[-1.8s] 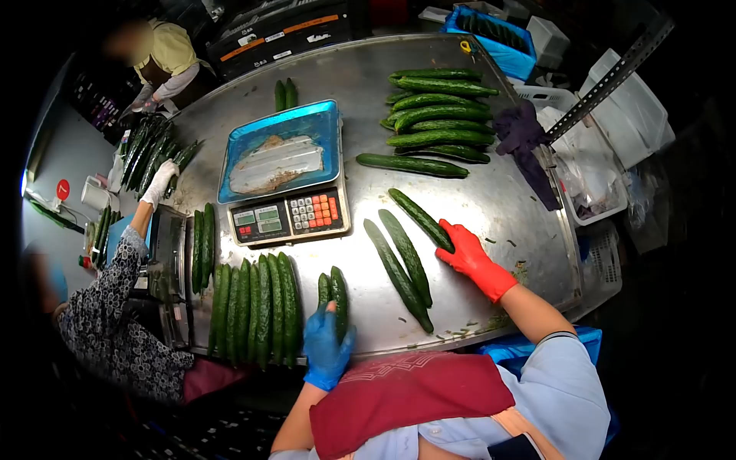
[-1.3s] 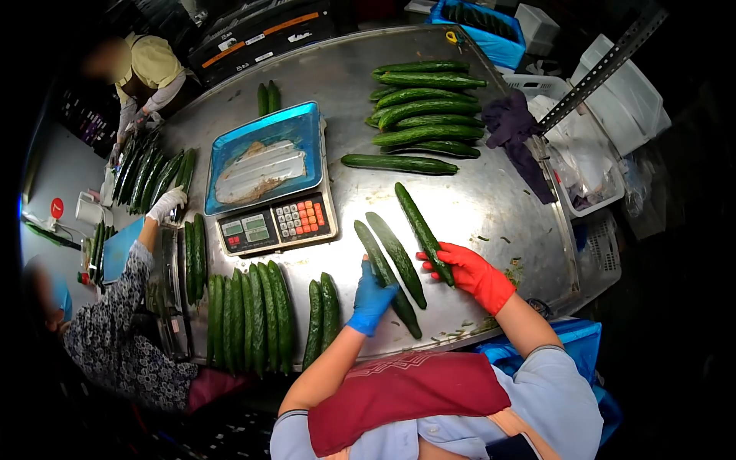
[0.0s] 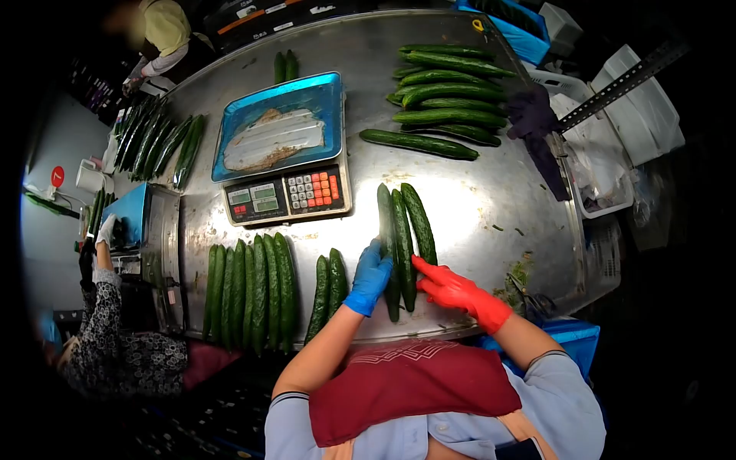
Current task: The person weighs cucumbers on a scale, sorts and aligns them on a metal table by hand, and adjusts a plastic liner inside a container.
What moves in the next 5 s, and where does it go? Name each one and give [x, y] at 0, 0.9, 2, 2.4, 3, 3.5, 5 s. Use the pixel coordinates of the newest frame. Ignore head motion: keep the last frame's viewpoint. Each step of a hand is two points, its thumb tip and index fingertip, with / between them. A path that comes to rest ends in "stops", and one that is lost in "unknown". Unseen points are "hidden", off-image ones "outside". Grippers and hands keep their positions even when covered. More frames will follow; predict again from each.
long green cucumber: [389, 250] [396, 219] [262, 128] [256, 139] [250, 152] [263, 122] [264, 145]
slender green cucumber: [405, 250] [407, 238] [273, 137] [279, 142] [279, 142] [277, 126] [391, 244]
long dark cucumber: [419, 144] [419, 144] [419, 144] [419, 144] [419, 144] [419, 144] [288, 140]
left hand: [392, 256]/[379, 236] [401, 287]/[393, 232] [280, 153]/[257, 123] [265, 136]/[249, 124] [234, 138]/[224, 129] [284, 152]/[260, 121] [271, 151]/[267, 142]
right hand: [423, 285]/[416, 262] [423, 230]/[414, 213] [463, 202]/[448, 214] [460, 211]/[446, 222] [443, 219]/[432, 231] [428, 231]/[420, 237] [292, 173]/[298, 147]

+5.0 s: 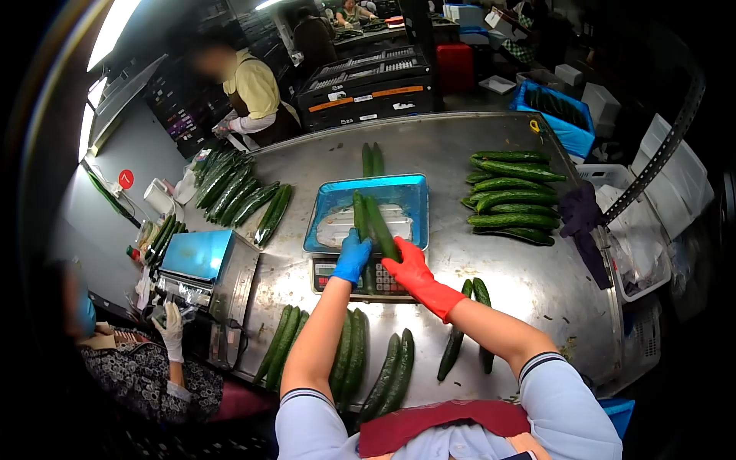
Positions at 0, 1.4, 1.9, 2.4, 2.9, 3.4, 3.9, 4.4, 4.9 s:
dark green cucumber: [484, 322] [484, 322] [484, 322] [483, 317] [491, 306] stops
long green cucumber: [361, 230] [277, 257] [262, 301] [270, 310] stops
long dark cucumber: [382, 230] [282, 266] [270, 306] [282, 313] stops
curved green cucumber: hidden hidden hidden hidden hidden hidden [519, 187] [508, 189] [505, 225]
left hand: [366, 237]/[362, 228] [284, 285]/[272, 243] [271, 330]/[257, 300] [338, 308]/[340, 292] [459, 338]/[448, 304] [451, 338]/[449, 313] stops
right hand: [386, 259]/[392, 238] [468, 340]/[458, 337] [454, 347]/[445, 345] [481, 337]/[495, 308] [515, 268]/[516, 257] [521, 191]/[522, 174] [513, 272]/[515, 244] [524, 205]/[531, 182] [537, 223]/[539, 210]

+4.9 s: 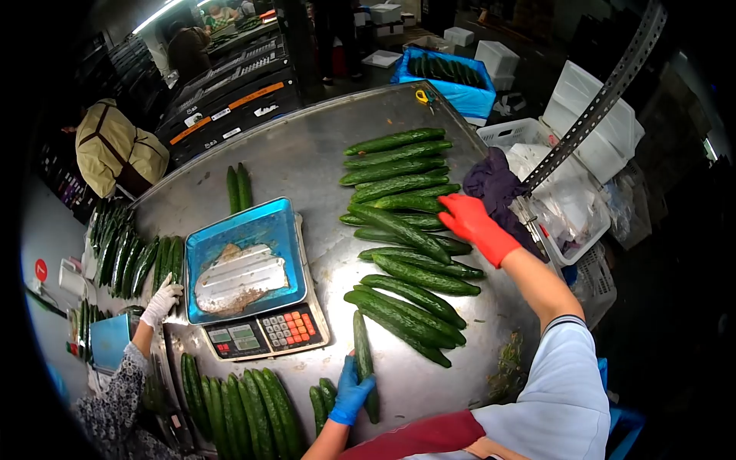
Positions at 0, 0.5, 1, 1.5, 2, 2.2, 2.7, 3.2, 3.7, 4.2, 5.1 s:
slender green cucumber: [365, 362] [365, 364] [365, 364] [361, 367] [250, 314] [248, 295] [249, 305] [249, 305] [245, 305] [178, 376] [186, 382]
green cucumber: [414, 238] [414, 238] [414, 238] [408, 239] [281, 289] [262, 294] [264, 297] [264, 297] [256, 297] [182, 369] [196, 382]
curved green cucumber: [400, 230] [389, 233] [405, 306] [421, 290] stops
thick green cucumber: [400, 319] [400, 319] [400, 319] [400, 319] [400, 319] [400, 319] [400, 319] [400, 319] [400, 319] [400, 319] [384, 320]
pointed green cucumber: [408, 204] [426, 214] stops
left hand: [372, 378]/[358, 350] [371, 378]/[357, 350] [373, 378]/[358, 349] [369, 385]/[353, 356] [258, 318]/[247, 297] [255, 302]/[246, 285] [212, 310]/[209, 295] [218, 289]/[217, 287] [264, 291]/[223, 266] [195, 391]/[169, 362] [236, 363]/[232, 345]
right hand: [440, 218]/[440, 201] [421, 264]/[413, 246] [448, 318]/[436, 297] [446, 246]/[447, 243] [301, 325]/[309, 328] [281, 344]/[287, 304] [330, 359]/[327, 341] [303, 334]/[297, 331] [332, 367]/[326, 363] [365, 414]/[357, 412] [409, 344]/[409, 317]

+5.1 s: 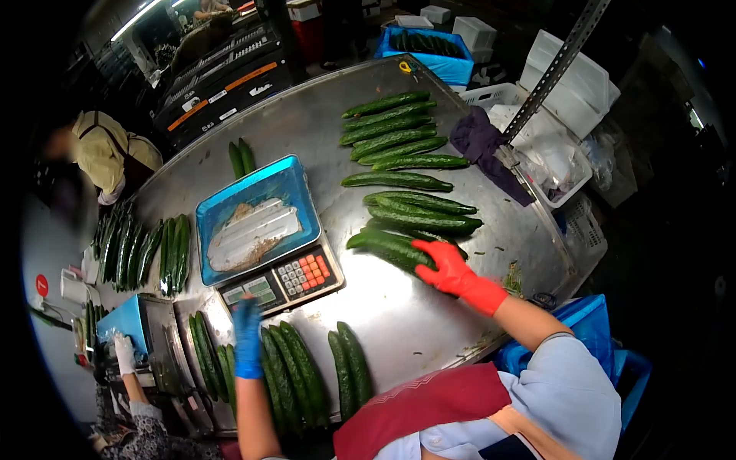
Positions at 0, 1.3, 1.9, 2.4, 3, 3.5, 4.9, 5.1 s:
curved green cucumber: [420, 224] [255, 245] [247, 255] [247, 255] [242, 243] [235, 244] [363, 318] [365, 317]
thick green cucumber: [393, 252] [259, 225] [262, 232] [262, 228] [256, 236] [254, 242] [384, 314] [385, 312]
glossy green cucumber: [422, 201] [422, 201] [422, 201] [422, 201] [422, 201] [422, 201] [405, 193] [401, 190]
left hand: [256, 309]/[250, 295] [254, 242]/[251, 237] [208, 258]/[204, 252] [224, 272]/[221, 263] [256, 233]/[243, 228] [280, 275]/[229, 245] [400, 343]/[364, 325] [399, 344]/[365, 324]
right hand: [420, 267]/[416, 243] [274, 252]/[266, 224] [282, 267]/[271, 229] [276, 248]/[289, 232] [271, 261]/[271, 281] [295, 326]/[293, 301] [429, 199]/[424, 181] [422, 199]/[419, 183]

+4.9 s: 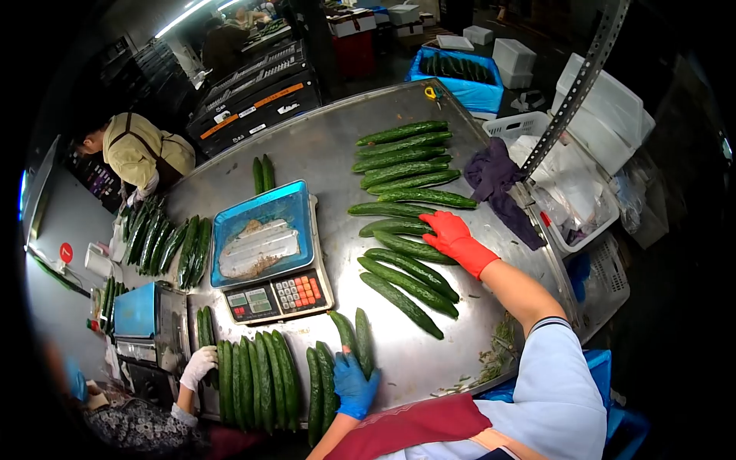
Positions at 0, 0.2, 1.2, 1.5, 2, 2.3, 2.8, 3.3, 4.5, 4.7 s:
dark green cucumber: [403, 305] [403, 305] [403, 305] [403, 305] [403, 305] [403, 305] [388, 313] [265, 235] [264, 250] [268, 253]
thick green cucumber: [365, 342] [364, 341] hidden hidden [367, 357] stops
long green cucumber: [414, 248] [414, 248] [376, 327] [374, 327] [379, 336] [382, 337] [375, 330] [262, 253] [253, 263] [255, 267]
glossy green cucumber: [403, 228] [399, 225] [421, 237] [424, 254] [445, 254] [447, 261] stops
left hand: [376, 371]/[343, 349] [372, 372]/[344, 347] [377, 321]/[380, 315] [363, 320]/[382, 317] [370, 330]/[381, 326] [373, 332]/[386, 326] [367, 327]/[374, 315] [255, 242]/[255, 238] [225, 241]/[228, 246] [260, 235]/[240, 229]
right hand: [425, 236]/[423, 218] [419, 236]/[419, 219] [429, 248]/[425, 240] [436, 253]/[418, 258] [446, 273]/[449, 260] [420, 299]/[418, 274] [393, 334]/[390, 303] [261, 253]/[269, 227] [367, 330]/[359, 327] [360, 343]/[350, 339]

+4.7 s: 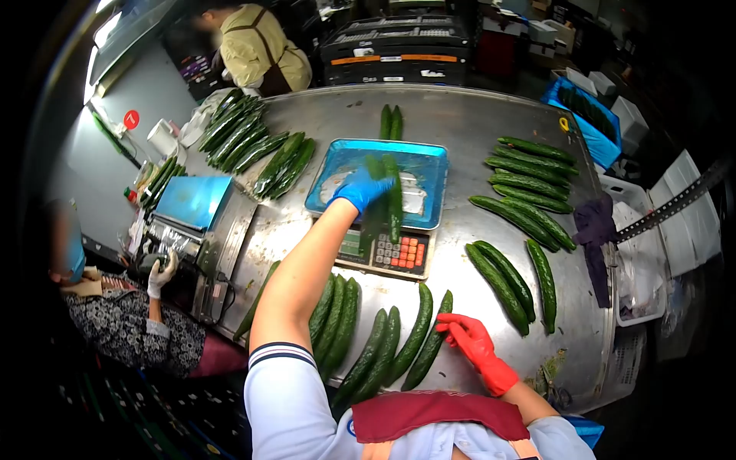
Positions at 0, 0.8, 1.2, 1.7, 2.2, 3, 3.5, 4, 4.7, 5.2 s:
dark green cucumber: [394, 201] [323, 209] [284, 217] [295, 212] [289, 229] [289, 229] [289, 229] [289, 229] hidden hidden
long green cucumber: [373, 209] [304, 198] [275, 209] [289, 203] [274, 227] [274, 227] [274, 227] [274, 227] hidden hidden
glossy green cucumber: [545, 284] [545, 284] [545, 284] [545, 284] [537, 262] [447, 245] [374, 197] [373, 202] [379, 197] [286, 209]
long green cucumber: [515, 221] [515, 221] [515, 221] [515, 221] [515, 221] [497, 217] [391, 195] [391, 200] [394, 196] [301, 211]
left hand: [395, 180]/[368, 165] [294, 186]/[331, 179] [291, 225]/[277, 199] [295, 231]/[282, 205] [369, 230]/[372, 214] [449, 240]/[451, 235] [375, 196]/[370, 194] [339, 175]/[338, 180] [408, 199]/[376, 167] [276, 201]/[312, 192]
right hand: [452, 326]/[441, 318] [455, 333]/[442, 327] [454, 330]/[444, 324] [515, 303]/[511, 294] [535, 279]/[544, 259] [507, 235]/[505, 234] [393, 211]/[398, 201] [443, 274]/[435, 264] [442, 335]/[430, 329] [448, 330]/[439, 325]

